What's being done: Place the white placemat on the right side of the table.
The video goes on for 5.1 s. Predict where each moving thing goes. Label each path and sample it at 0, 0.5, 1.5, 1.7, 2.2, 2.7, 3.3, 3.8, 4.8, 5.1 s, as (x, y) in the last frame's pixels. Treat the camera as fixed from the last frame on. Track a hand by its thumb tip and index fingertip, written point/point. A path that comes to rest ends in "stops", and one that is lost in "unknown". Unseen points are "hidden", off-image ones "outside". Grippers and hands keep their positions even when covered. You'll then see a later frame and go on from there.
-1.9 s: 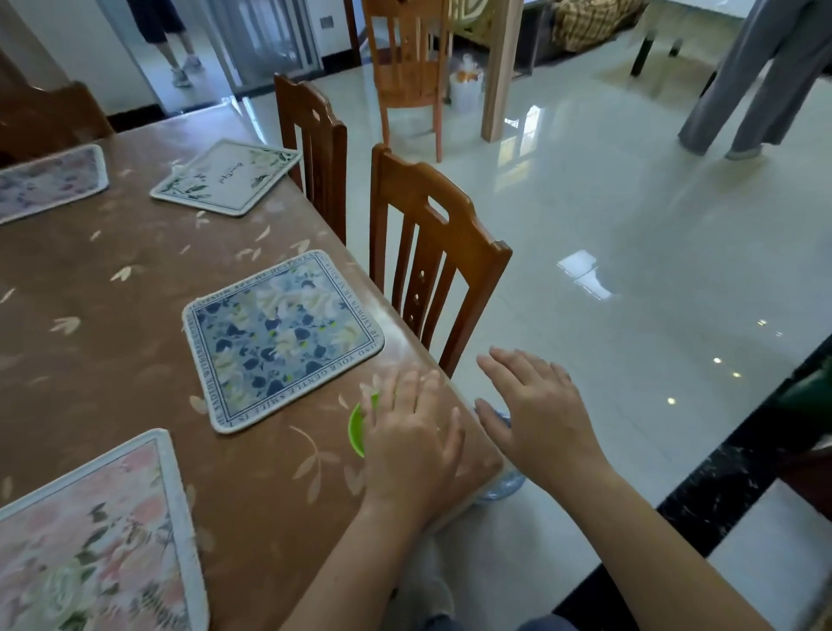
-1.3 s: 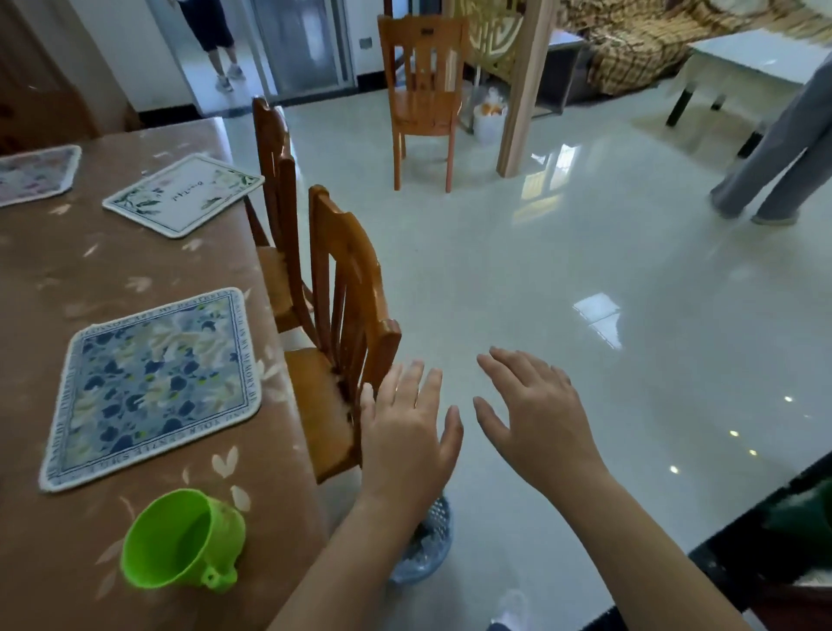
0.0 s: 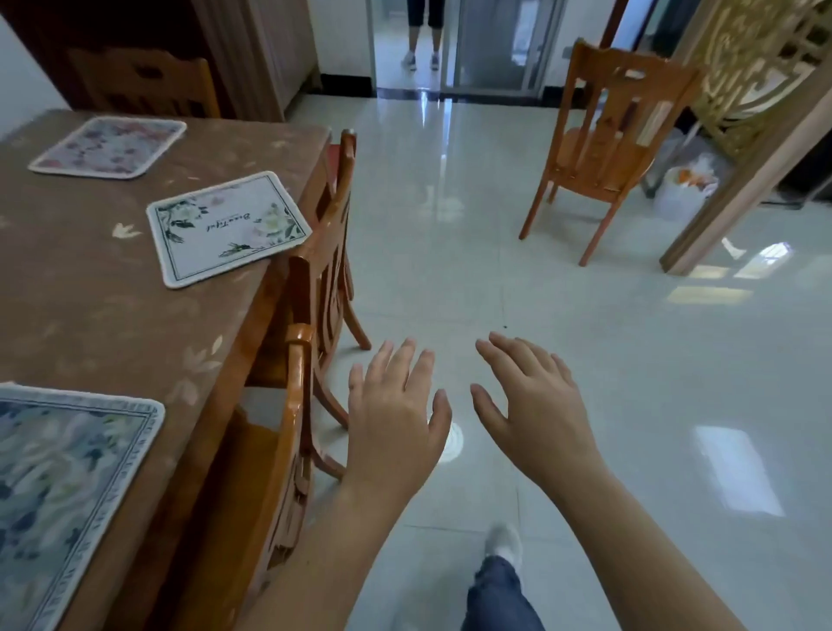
white floral placemat: (229, 226) (229, 226) (229, 226) (229, 226) (229, 226) (232, 232) (230, 228) (217, 202) (157, 149) (101, 122)
left hand: (438, 392)/(426, 354) (433, 212)/(414, 191) (259, 156)/(239, 151) (255, 181)/(236, 177) (273, 212)/(255, 215) (299, 215)/(269, 219) (297, 214)/(276, 217) (244, 175)/(242, 177) (92, 88)/(99, 87) (37, 62)/(39, 57)
right hand: (477, 387)/(485, 345) (456, 205)/(450, 180) (271, 121)/(256, 106) (259, 144)/(241, 131) (275, 195)/(254, 192) (296, 209)/(270, 213) (291, 203)/(272, 205) (252, 170)/(244, 171) (143, 65)/(142, 65) (97, 40)/(97, 40)

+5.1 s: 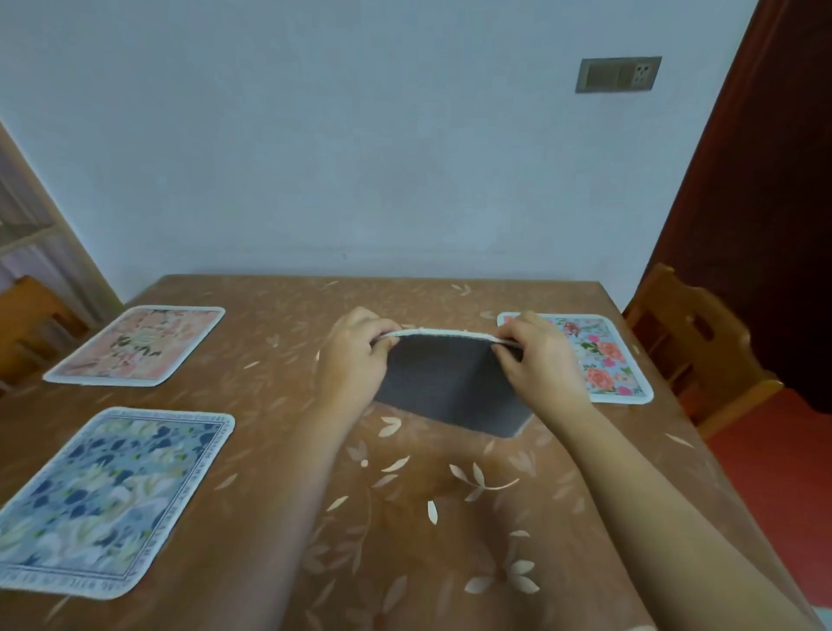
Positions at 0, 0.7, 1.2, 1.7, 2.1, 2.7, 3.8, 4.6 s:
white floral placemat: (449, 380) (433, 497) (428, 506) (408, 505) (400, 505) (393, 512) (449, 456) (453, 486)
left hand: (389, 334)/(400, 331) (375, 596)/(380, 587) (401, 612)/(406, 604) (400, 621)/(397, 598) (388, 626)/(387, 624) (393, 595)/(398, 594) (396, 389)/(404, 392) (398, 584)/(404, 579)
right hand: (502, 342)/(500, 342) (465, 601)/(462, 600) (455, 623)/(449, 610) (460, 618)/(451, 615) (454, 611)/(448, 602) (452, 585)/(443, 576) (524, 416)/(528, 413) (510, 597)/(504, 588)

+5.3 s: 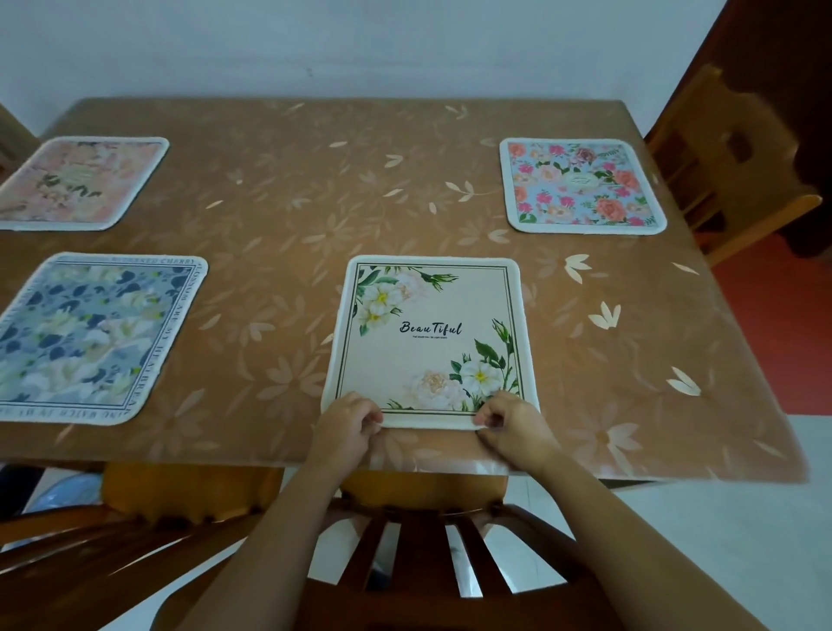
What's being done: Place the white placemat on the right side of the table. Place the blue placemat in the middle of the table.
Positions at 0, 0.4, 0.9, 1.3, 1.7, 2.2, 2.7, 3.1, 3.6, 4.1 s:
left hand: (376, 424)/(382, 421) (380, 423)/(375, 422) (384, 425)/(375, 424) (389, 423)/(375, 425) (415, 399)/(406, 359) (419, 304)/(411, 273) (406, 313)/(394, 281) (407, 374)/(397, 337) (414, 421)/(401, 386) (301, 445)/(286, 409)
right hand: (486, 431)/(478, 424) (488, 430)/(481, 426) (489, 435)/(485, 431) (481, 433)/(481, 412) (443, 396)/(457, 351) (442, 299)/(454, 267) (459, 315)/(480, 285) (457, 371)/(484, 337) (453, 424)/(470, 387) (368, 444)/(379, 406)

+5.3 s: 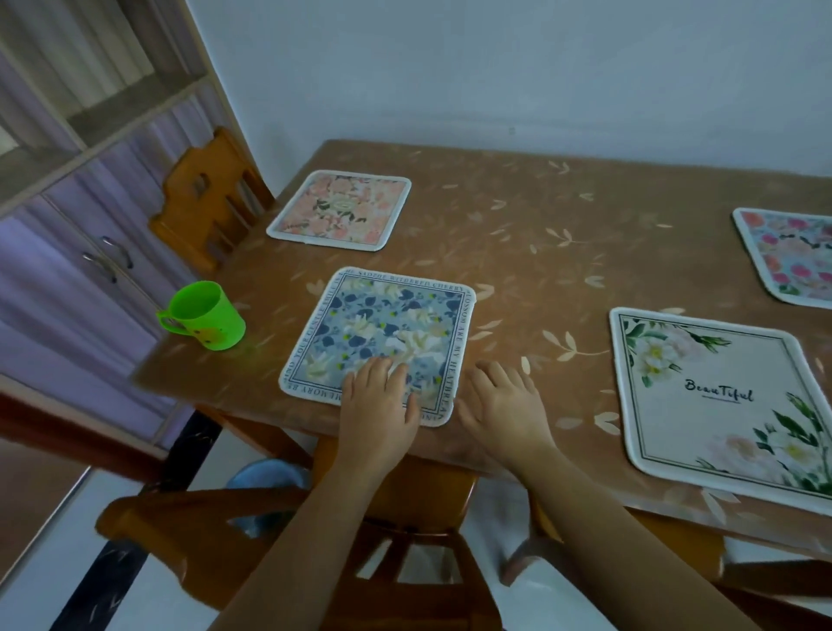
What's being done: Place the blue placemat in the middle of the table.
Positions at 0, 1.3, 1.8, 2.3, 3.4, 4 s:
blue floral placemat: (385, 338) (385, 338) (382, 338) (381, 337) (412, 344) (411, 341)
left hand: (414, 390)/(403, 360) (364, 409)/(367, 381) (361, 402)/(365, 393) (343, 407)/(349, 394) (366, 417)/(370, 402) (362, 413)/(358, 410)
right hand: (459, 401)/(470, 374) (383, 417)/(395, 395) (384, 418)/(389, 403) (400, 416)/(400, 412) (437, 430)/(439, 427) (444, 426)/(447, 423)

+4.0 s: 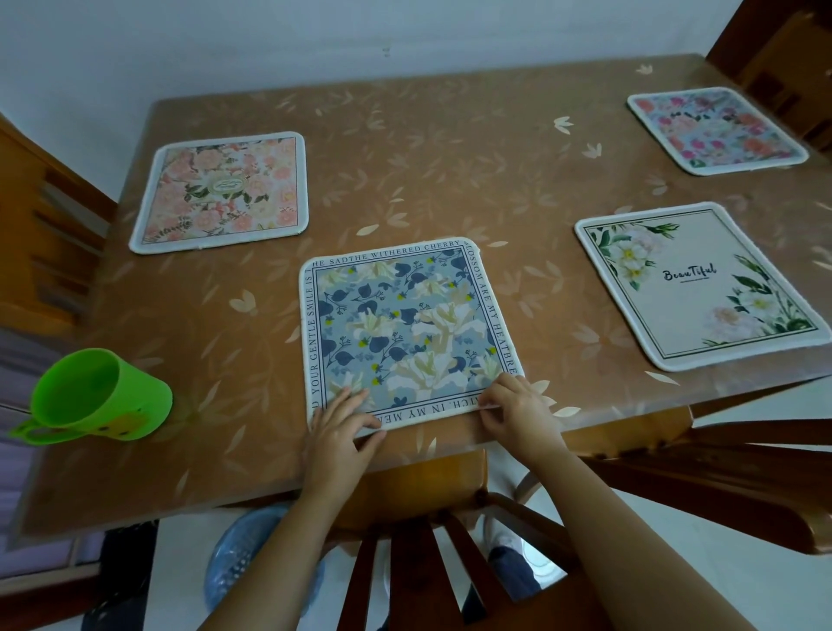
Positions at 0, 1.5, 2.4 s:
left hand: (383, 433)/(378, 432) (383, 312)/(366, 281) (388, 360)/(367, 323)
right hand: (484, 408)/(484, 404) (395, 314)/(404, 277) (431, 370)/(439, 326)

